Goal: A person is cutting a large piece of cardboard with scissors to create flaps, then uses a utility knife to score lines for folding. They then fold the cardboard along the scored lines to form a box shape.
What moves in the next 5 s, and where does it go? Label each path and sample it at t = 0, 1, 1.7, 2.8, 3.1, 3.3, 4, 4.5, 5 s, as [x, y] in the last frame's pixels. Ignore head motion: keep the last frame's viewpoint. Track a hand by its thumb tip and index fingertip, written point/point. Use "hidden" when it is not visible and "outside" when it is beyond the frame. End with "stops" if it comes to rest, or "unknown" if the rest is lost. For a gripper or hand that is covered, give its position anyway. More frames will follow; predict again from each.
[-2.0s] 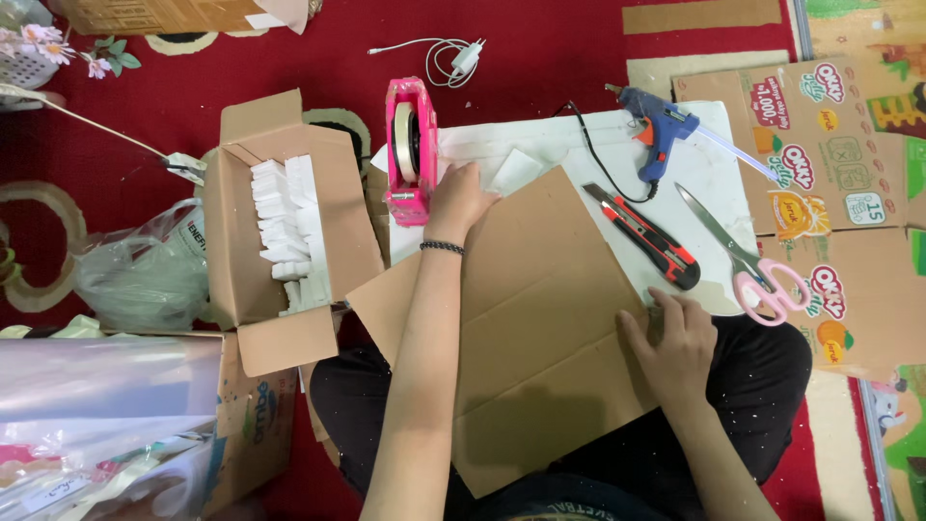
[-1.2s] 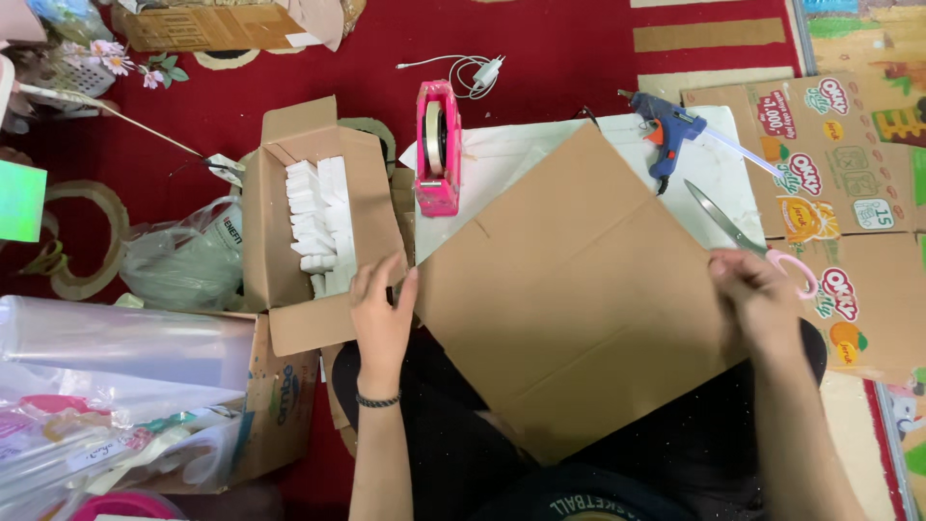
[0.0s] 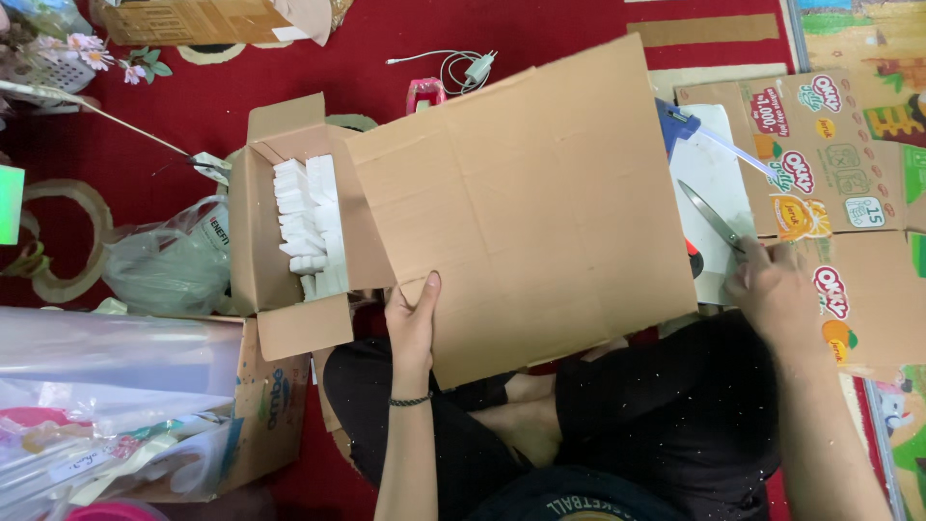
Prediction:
large brown cardboard sheet: [524, 214] [507, 191] [473, 170] [502, 196] [499, 198] [493, 210] [494, 204] stops
pink-handled scissors: [735, 243] [771, 250] [646, 363] [624, 346] [615, 352] [609, 355] [602, 366] [601, 363] [598, 359]
left hand: [435, 277]/[427, 268] [405, 262]/[396, 251] [379, 247]/[371, 238] [407, 247]/[398, 235] [405, 245]/[396, 235] [315, 303]/[354, 270] [558, 321]/[557, 314] [557, 321]/[555, 311] [552, 317]/[553, 307]
right hand: [747, 273]/[744, 243] [773, 281]/[783, 260] [664, 381]/[621, 340] [635, 373]/[594, 342] [616, 373]/[588, 354] [619, 371]/[585, 357] [609, 392]/[581, 362] [609, 386]/[575, 353] [607, 380]/[573, 356]

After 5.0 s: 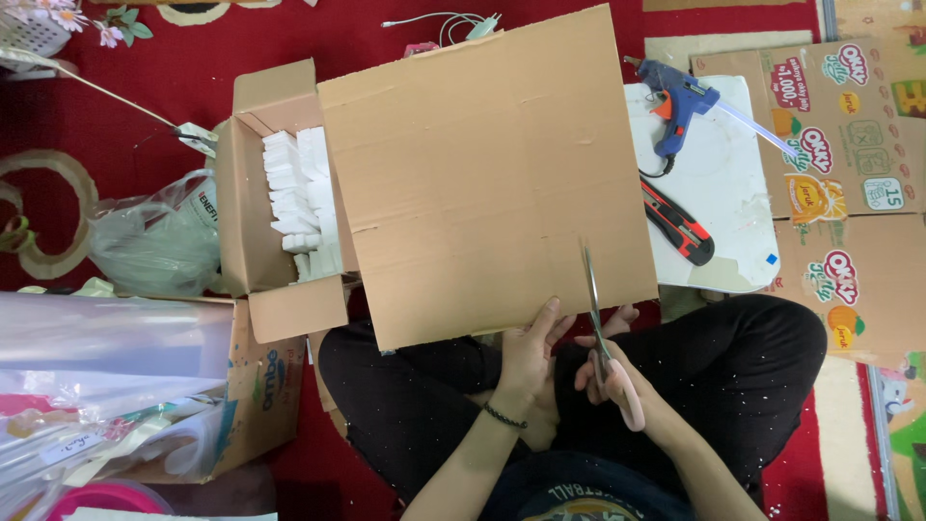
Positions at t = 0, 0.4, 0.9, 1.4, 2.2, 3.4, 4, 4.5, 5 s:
left hand: [555, 304]/[556, 294] [558, 305]/[557, 291] [557, 304]/[560, 299] [556, 305]/[560, 302] [569, 312]/[566, 303] [575, 306]/[580, 310] stops
right hand: [611, 372]/[575, 345] [614, 369]/[578, 343] [619, 370]/[577, 339] [620, 369]/[577, 344] [625, 370]/[584, 349] [619, 380]/[581, 354] [611, 376]/[586, 358] [607, 376]/[589, 358] [598, 373]/[592, 365]

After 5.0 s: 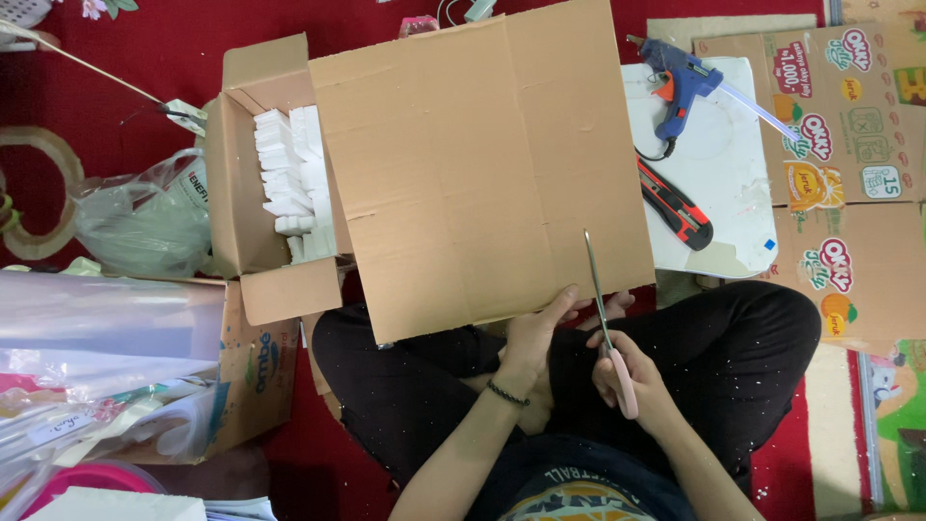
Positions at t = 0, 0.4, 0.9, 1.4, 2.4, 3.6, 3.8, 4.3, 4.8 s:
large brown cardboard sheet: [485, 168] [485, 171] [496, 172] [494, 172] [504, 173] [507, 180] [507, 177] [515, 182] [523, 142]
pink-handled scissors: [606, 339] [606, 338] [610, 326] [607, 327] [613, 313] [611, 317] [612, 313] [623, 317] [645, 335]
left hand: [574, 291]/[581, 293] [568, 279]/[573, 285] [577, 283]/[576, 293] [575, 288]/[572, 297] [573, 287]/[577, 299] [588, 293]/[586, 305] [579, 271]/[570, 291] [580, 290]/[556, 294] [585, 280]/[568, 245]
right hand: [595, 357]/[589, 350] [595, 358]/[588, 352] [599, 340]/[586, 333] [591, 341]/[585, 339] [597, 324]/[586, 330] [589, 325]/[591, 337] [594, 321]/[595, 335] [617, 328]/[603, 347] [674, 346]/[604, 337]

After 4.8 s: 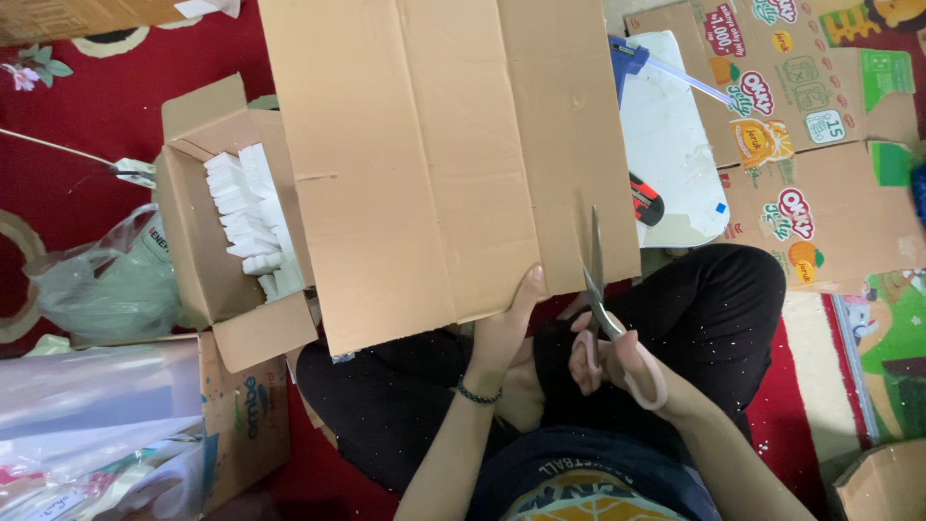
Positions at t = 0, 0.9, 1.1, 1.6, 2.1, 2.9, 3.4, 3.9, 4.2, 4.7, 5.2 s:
large brown cardboard sheet: [456, 152] [448, 170] [441, 162] [464, 169] [487, 183] [480, 184] [484, 183] [477, 187] [479, 195] stops
pink-handled scissors: [606, 320] [604, 292] [604, 293] [615, 292] [611, 299] [601, 298] [600, 295] [603, 288] [600, 287] [597, 291] [600, 283]
left hand: [538, 277]/[519, 244] [544, 292]/[513, 259] [540, 289]/[509, 259] [558, 297]/[532, 270] [560, 297]/[544, 290] [541, 306]/[518, 295] [552, 308]/[529, 304] [537, 286]/[533, 290] [529, 296]/[521, 301] [542, 306]/[519, 297] [588, 326]/[537, 308]
right hand: [632, 327]/[571, 327] [615, 303]/[574, 319] [611, 311]/[576, 318] [616, 317]/[591, 312] [607, 316]/[579, 308] [588, 314]/[576, 313] [585, 312]/[576, 318] [607, 295]/[581, 321] [595, 302]/[579, 324] [580, 304]/[576, 319] [593, 289]/[575, 308]

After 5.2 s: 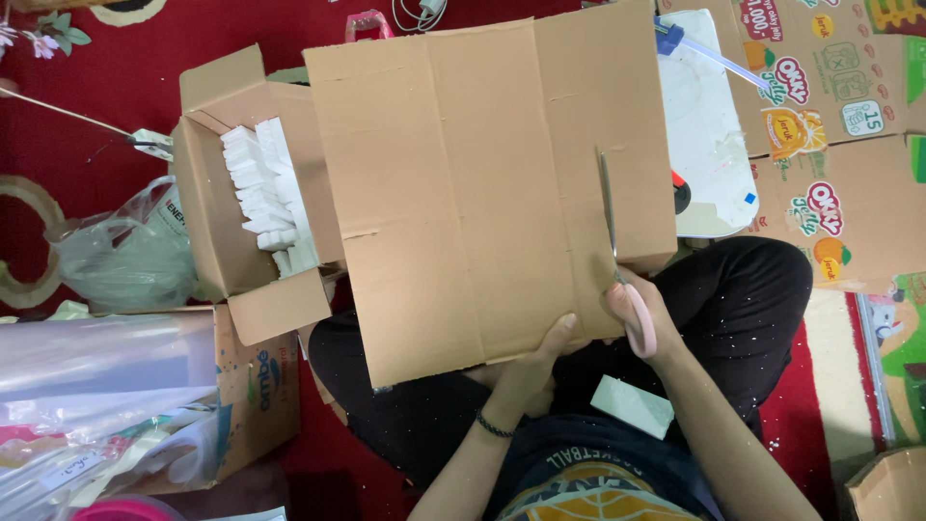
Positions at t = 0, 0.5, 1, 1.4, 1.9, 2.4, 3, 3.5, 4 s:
large brown cardboard sheet: [493, 185] [493, 197] [494, 203] [493, 203] [494, 210] [411, 125] [642, 195] [733, 100] [692, 99]
pink-handled scissors: [618, 274] [615, 271] [619, 268] [615, 263] [615, 265] [651, 319] [859, 218] [903, 235] [765, 252]
left hand: [604, 317]/[551, 297] [593, 338]/[563, 313] [574, 352]/[556, 327] [582, 347]/[556, 321] [570, 347]/[561, 329] [468, 283]/[443, 249] [476, 289]/[497, 264] [525, 268]/[503, 215] [545, 267]/[543, 244]
right hand: [611, 280]/[591, 298] [599, 276]/[595, 298] [612, 276]/[607, 300] [600, 270]/[604, 298] [601, 274]/[604, 298] [684, 359]/[606, 316] [807, 246]/[796, 231] [858, 209]/[861, 249] [685, 256]/[710, 223]

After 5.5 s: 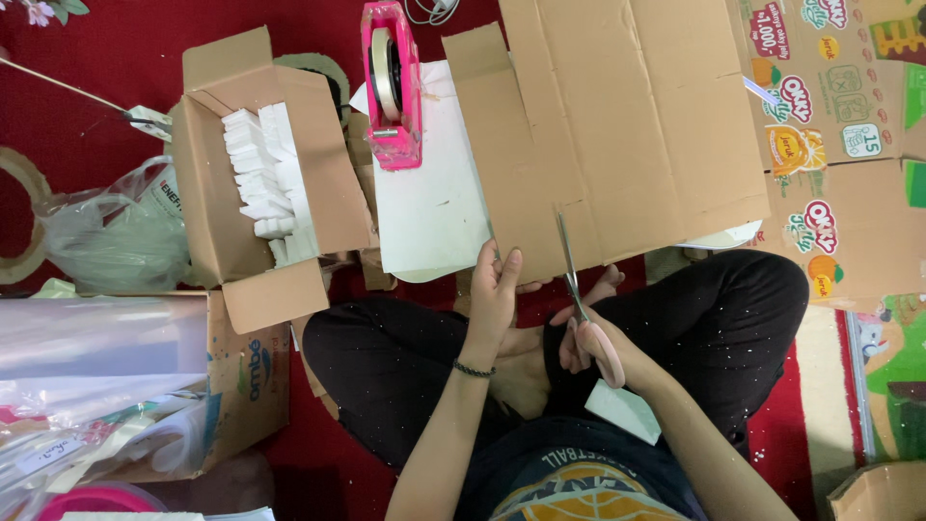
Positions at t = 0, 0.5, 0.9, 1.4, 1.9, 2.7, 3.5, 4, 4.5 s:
right hand: [578, 320]/[550, 324] [573, 319]/[548, 324] [569, 315]/[548, 321] [569, 316]/[550, 325] [570, 315]/[548, 329] [559, 318]/[547, 324] [551, 319]/[549, 334] [562, 310]/[547, 323] [549, 313]/[544, 328]

